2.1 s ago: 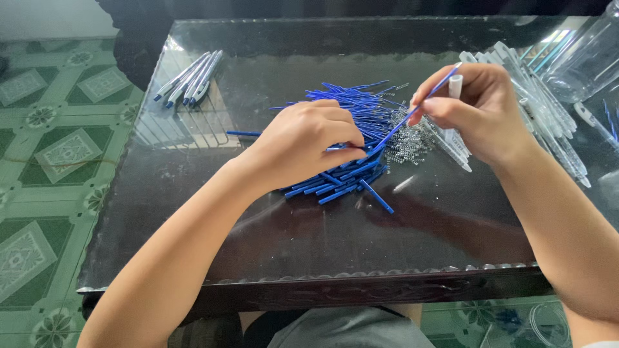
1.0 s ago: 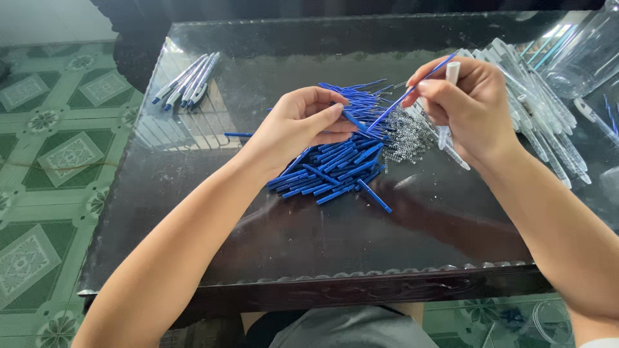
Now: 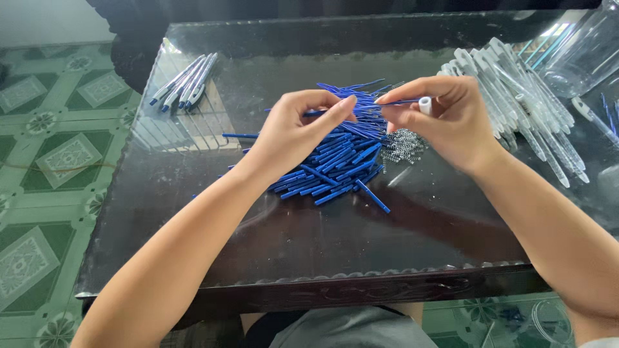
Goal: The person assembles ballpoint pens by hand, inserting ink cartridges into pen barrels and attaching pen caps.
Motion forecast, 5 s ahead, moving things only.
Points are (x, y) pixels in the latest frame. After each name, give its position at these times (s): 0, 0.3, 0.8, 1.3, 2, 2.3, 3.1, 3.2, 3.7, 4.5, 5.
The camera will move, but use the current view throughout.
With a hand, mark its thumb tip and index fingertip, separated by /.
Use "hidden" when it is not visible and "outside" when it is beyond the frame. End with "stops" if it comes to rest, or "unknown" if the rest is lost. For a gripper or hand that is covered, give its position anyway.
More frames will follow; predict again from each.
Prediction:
clear pen barrel with white clip: (426, 106) (421, 98) (426, 101) (416, 108) (396, 121) (403, 107) (355, 84) (274, 44) (207, 75) hidden hidden
thin blue ink cartridge: (382, 104) (356, 85) (352, 86) (348, 90) (388, 120) (398, 106) hidden hidden hidden hidden hidden
blue plastic pen tube: (324, 112) (297, 92) (292, 89) (304, 92) (342, 112) (351, 110) hidden hidden hidden hidden hidden
clear pen barrel with white clip: hidden hidden hidden hidden hidden hidden hidden hidden hidden (452, 110) (437, 100)
left hand: (356, 101)/(357, 125) (330, 78)/(330, 104) (325, 77)/(325, 97) (332, 86)/(326, 102) (354, 121)/(340, 113) (342, 116)/(349, 119) (304, 95)/(316, 98) (242, 61)/(246, 73) (206, 101)/(183, 106) (229, 82)/(196, 96) (270, 91)/(250, 109)
right hand: (384, 112)/(381, 104) (404, 108)/(381, 81) (400, 106)/(381, 85) (389, 115)/(383, 73) (378, 132)/(380, 112) (386, 117)/(384, 94) (381, 112)/(386, 58) (410, 88)/(426, 27) (427, 96)/(437, 85) (438, 96)/(448, 97) (407, 90)/(423, 97)

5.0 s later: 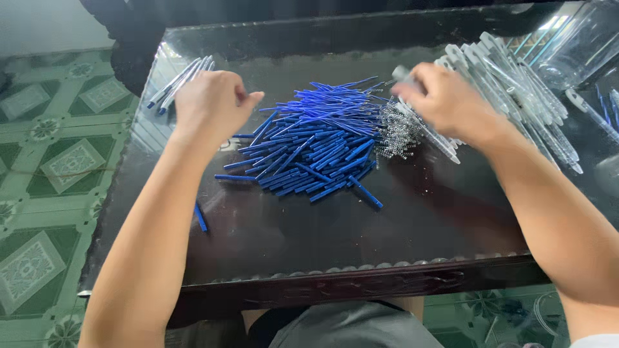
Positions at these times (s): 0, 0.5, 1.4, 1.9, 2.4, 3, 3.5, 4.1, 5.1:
clear pen barrel with white clip: (426, 95) (424, 100) (423, 102) (409, 103) (384, 114) (415, 107) (388, 114) (376, 123) (385, 121)
left hand: (261, 92)/(242, 110) (275, 105)/(263, 111) (307, 118)/(287, 126) (339, 124)/(328, 121) (361, 130)/(357, 139) (325, 112)/(323, 110) (309, 123)/(309, 119) (338, 120)/(330, 126) (343, 115)/(330, 117)
right hand: (395, 86)/(412, 92) (406, 107)/(407, 108) (405, 111)/(402, 110) (395, 108)/(388, 116) (363, 124)/(359, 123) (391, 113)/(396, 103) (370, 125)/(366, 115) (350, 128)/(346, 111) (364, 123)/(362, 119)

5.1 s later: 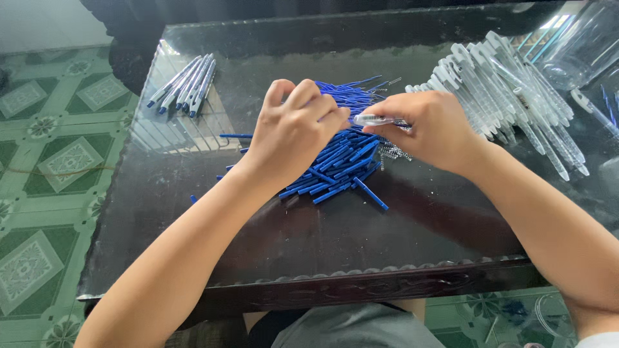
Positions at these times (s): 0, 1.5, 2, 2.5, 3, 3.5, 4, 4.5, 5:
clear pen barrel with white clip: (392, 122) (415, 99) (400, 112) (386, 117) (417, 87) (417, 90) (375, 120) (387, 104) (382, 114)
thin blue ink cartridge: hidden (351, 98) (353, 123) (352, 100) (350, 73) (349, 86) (369, 120) (385, 103) (384, 115)
blue plastic pen tube: hidden (295, 99) (314, 120) hidden hidden hidden hidden (335, 103) (337, 115)
left hand: (348, 115)/(335, 117) (318, 99)/(316, 99) (328, 127)/(330, 125) (353, 138)/(350, 139) (309, 77)/(312, 91) (313, 87)/(313, 102) (359, 136)/(359, 104) (332, 109)/(332, 102) (344, 117)/(332, 114)
right hand: (369, 123)/(367, 119) (390, 101)/(382, 102) (375, 120)/(370, 117) (365, 129)/(368, 127) (396, 92)/(392, 89) (391, 97)/(383, 79) (361, 127)/(359, 98) (370, 111)/(378, 97) (365, 119)/(371, 104)

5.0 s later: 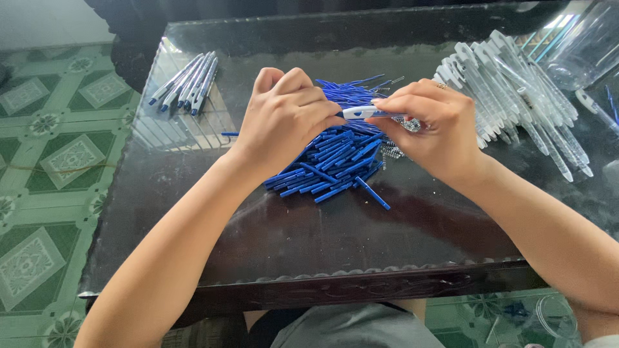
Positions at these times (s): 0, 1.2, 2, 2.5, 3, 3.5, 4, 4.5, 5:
clear pen barrel with white clip: (385, 114) (386, 130) (166, 77) (169, 84) stops
clear pen barrel with white clip: hidden hidden hidden (445, 109) (425, 101) (421, 111) (423, 115) (399, 122) (398, 124)
left hand: (347, 116)/(334, 113) (361, 131)/(358, 133) (156, 81)/(145, 95) (156, 66)/(143, 80) (245, 65)/(238, 70) (289, 97)/(284, 96) (353, 127)/(360, 106) (352, 115)/(343, 139) (358, 130)/(338, 150)
right hand: (368, 118)/(374, 104) (366, 122)/(368, 121) (430, 67)/(434, 45) (427, 100)/(431, 87) (404, 86)/(400, 97) (390, 120)/(402, 125) (388, 119)/(377, 119) (370, 134)/(367, 134) (367, 136)/(358, 131)

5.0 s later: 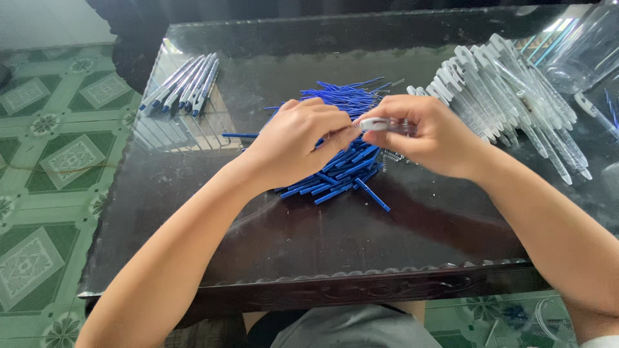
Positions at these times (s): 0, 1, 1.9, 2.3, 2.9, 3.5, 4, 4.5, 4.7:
clear pen barrel with white clip: (397, 126) (410, 124) (421, 105) (418, 106) (419, 103) (409, 113) (404, 115) (384, 126) (390, 128)
thin blue ink cartridge: hidden hidden (354, 125) (354, 130) (356, 116) (352, 111) (350, 110) (382, 126) (385, 129)
blue plastic pen tube: hidden hidden (299, 152) (302, 146) (307, 134) (302, 108) (303, 107) (316, 114) (321, 117)
left hand: (358, 131)/(337, 151) (298, 156)/(294, 149) (308, 157)/(304, 155) (307, 149)/(307, 148) (319, 136)/(311, 135) (329, 110)/(324, 110) (325, 112)/(320, 112) (360, 154)/(366, 101) (360, 152)/(369, 115)
right hand: (366, 137)/(357, 132) (367, 133)/(371, 130) (392, 110)/(391, 114) (387, 113)/(389, 117) (387, 105)/(387, 109) (373, 128)/(369, 118) (380, 125)/(364, 104) (363, 133)/(363, 98) (364, 141)/(382, 121)

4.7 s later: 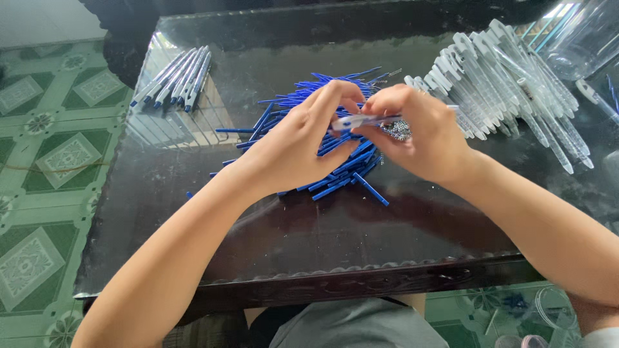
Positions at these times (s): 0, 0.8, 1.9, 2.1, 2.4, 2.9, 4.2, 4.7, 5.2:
clear pen barrel with white clip: (385, 118) (381, 117) (138, 57) (149, 69) (151, 71) stops
blue plastic pen tube: (314, 108) (334, 119) hidden hidden hidden hidden hidden hidden hidden
clear pen barrel with white clip: hidden hidden hidden hidden hidden hidden (419, 92) (421, 71) (387, 105)
left hand: (354, 143)/(363, 105) (332, 125)/(330, 120) (132, 67)/(120, 71) (132, 82)/(129, 93) (137, 88)/(135, 93) (146, 75)/(140, 92) (128, 50)/(121, 73) (172, 38)/(178, 39) (362, 133)/(360, 121)
right hand: (358, 132)/(376, 111) (361, 122)/(377, 111) (425, 59)/(432, 40) (428, 57)/(434, 43) (437, 59)/(447, 49) (434, 90)/(443, 81) (401, 117)/(415, 111) (404, 87)/(404, 99) (368, 127)/(363, 138)

